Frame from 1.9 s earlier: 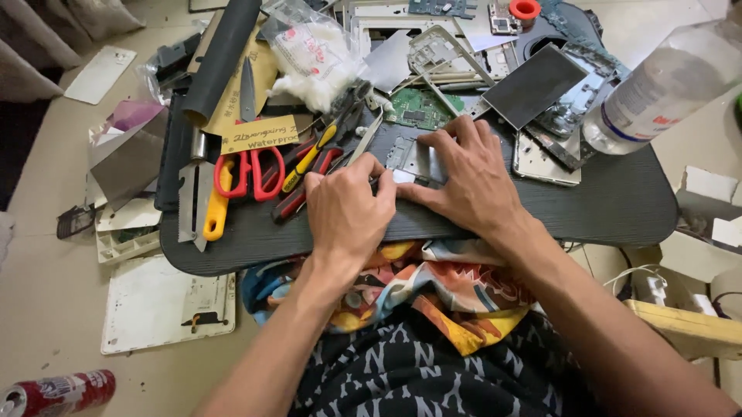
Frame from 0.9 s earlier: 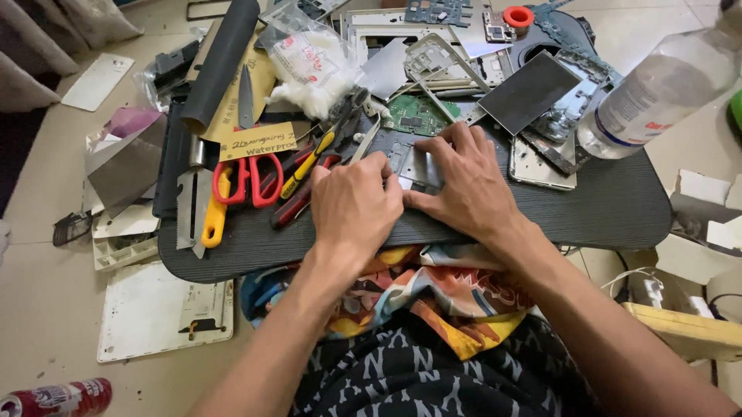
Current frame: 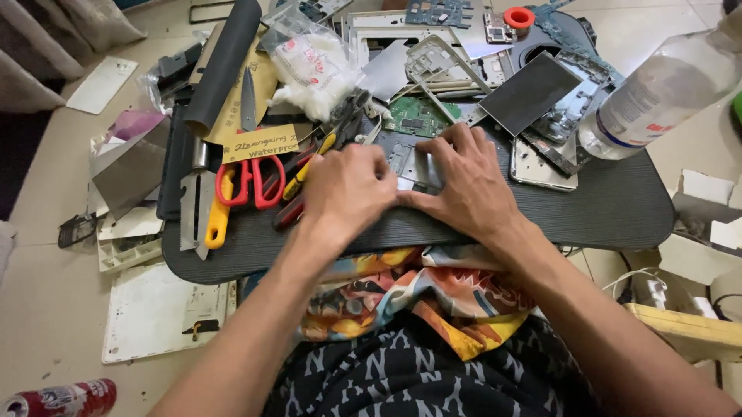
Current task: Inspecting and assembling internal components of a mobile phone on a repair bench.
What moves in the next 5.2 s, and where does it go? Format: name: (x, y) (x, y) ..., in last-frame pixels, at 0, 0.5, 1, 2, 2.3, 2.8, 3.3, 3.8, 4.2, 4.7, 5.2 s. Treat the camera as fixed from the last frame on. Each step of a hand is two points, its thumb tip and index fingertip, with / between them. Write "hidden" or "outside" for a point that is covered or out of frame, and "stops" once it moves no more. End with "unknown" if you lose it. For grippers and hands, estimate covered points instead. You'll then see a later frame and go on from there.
silver metal phone midframe: (415, 168) (422, 170) (434, 197) (433, 188) (410, 188) (406, 224) stops
small black precision screwdriver: hidden (375, 162) (380, 187) (375, 180) (376, 180) (375, 205) hidden hidden hidden hidden hidden
left hand: (391, 182)/(387, 190) (376, 166)/(381, 160) (396, 181)/(398, 177) (386, 171)/(389, 157) (388, 174)/(392, 157) (390, 190)/(394, 183) (390, 197)/(395, 189) (387, 188)/(390, 181) (391, 184)/(396, 182) stops
right hand: (396, 197)/(422, 151) (415, 166)/(448, 128) (438, 156)/(441, 140) (429, 148)/(444, 138) (428, 150)/(450, 152) (413, 181)/(429, 160) (403, 200)/(420, 171) (400, 199)/(425, 156) (404, 204)/(414, 167) stops

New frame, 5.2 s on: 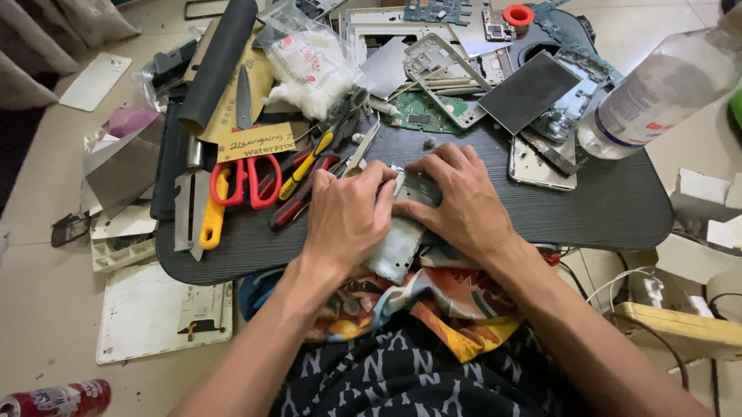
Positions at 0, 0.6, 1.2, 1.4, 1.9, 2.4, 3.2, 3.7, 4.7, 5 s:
silver metal phone midframe: (401, 227) (403, 226) (404, 226) (404, 224) (404, 225) (405, 223) (415, 211) stops
metal tweezers: (363, 145) (363, 145) (363, 145) (363, 145) (363, 145) (363, 145) (363, 145) (373, 156) (390, 177) (386, 170)
left hand: (391, 186)/(392, 182) (390, 186)/(393, 184) (391, 183)/(394, 181) (390, 183)/(394, 183) (390, 182)/(395, 181) (390, 184)/(394, 183) (356, 160)/(353, 145) (339, 141)/(342, 130) (400, 186)/(387, 177) (392, 181)/(385, 172)
right hand: (396, 205)/(409, 169) (395, 207)/(408, 169) (395, 208)/(409, 171) (394, 207)/(409, 171) (394, 205)/(408, 170) (394, 205)/(408, 168) (420, 176)/(432, 157) (402, 200)/(420, 164) (403, 192)/(422, 161) (401, 194)/(420, 161)

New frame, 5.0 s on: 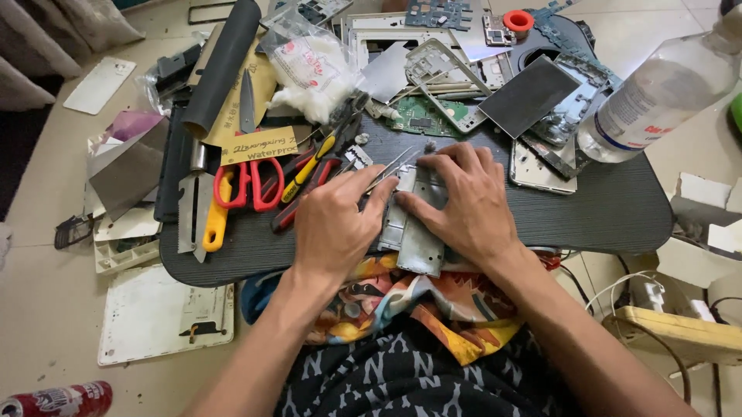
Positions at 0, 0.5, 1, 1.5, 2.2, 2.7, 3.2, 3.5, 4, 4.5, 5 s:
left hand: (393, 183)/(386, 174) (386, 199)/(395, 178) (387, 199)/(401, 181) (388, 201)/(403, 179) (389, 202)/(403, 182) (388, 204)/(402, 182) (387, 201)/(402, 182) (389, 202)/(402, 183) (390, 201)/(403, 180) (382, 186)/(392, 169) (390, 198)/(402, 180)

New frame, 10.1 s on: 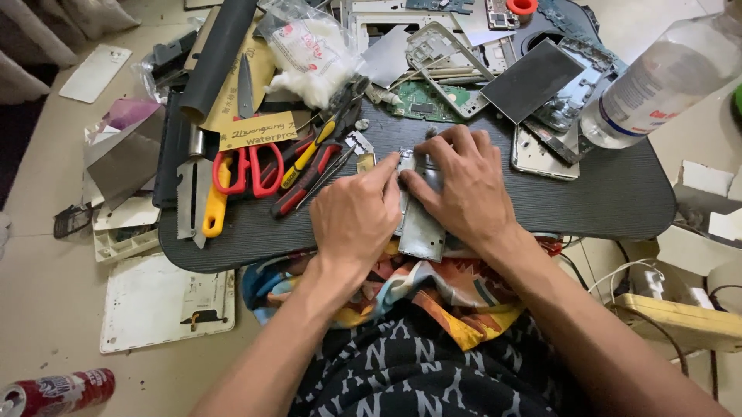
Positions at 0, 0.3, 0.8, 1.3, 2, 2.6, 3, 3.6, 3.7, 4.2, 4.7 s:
metal tweezers: (395, 168) (396, 168) (387, 182) (392, 174) (393, 172) (396, 173) (396, 174) (398, 170) (394, 168) (390, 169) (388, 172)
left hand: (388, 178)/(395, 162) (392, 181)/(399, 165) (383, 200)/(394, 179) (387, 196)/(397, 174) (384, 194)/(396, 169) (383, 199)/(398, 172) (381, 201)/(400, 176) (386, 195)/(399, 169) (390, 190)/(401, 171) (393, 188)/(401, 168) (390, 187)/(395, 168)

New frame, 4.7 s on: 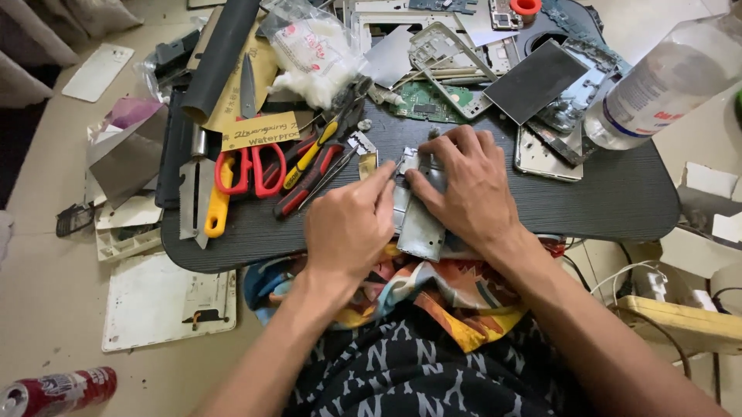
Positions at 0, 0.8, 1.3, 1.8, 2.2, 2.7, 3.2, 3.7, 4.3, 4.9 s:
left hand: (393, 188)/(399, 169) (429, 178)/(410, 160) (445, 195)/(395, 162) (441, 191)/(399, 162) (426, 191)/(397, 162) (426, 185)/(398, 163) (420, 184)/(398, 165) (420, 185)/(398, 163) (418, 186)/(398, 164) (423, 181)/(398, 166)
right hand: (414, 173)/(425, 152) (459, 113)/(438, 130) (430, 157)/(437, 149) (435, 151)/(437, 147) (431, 152)/(439, 148) stops

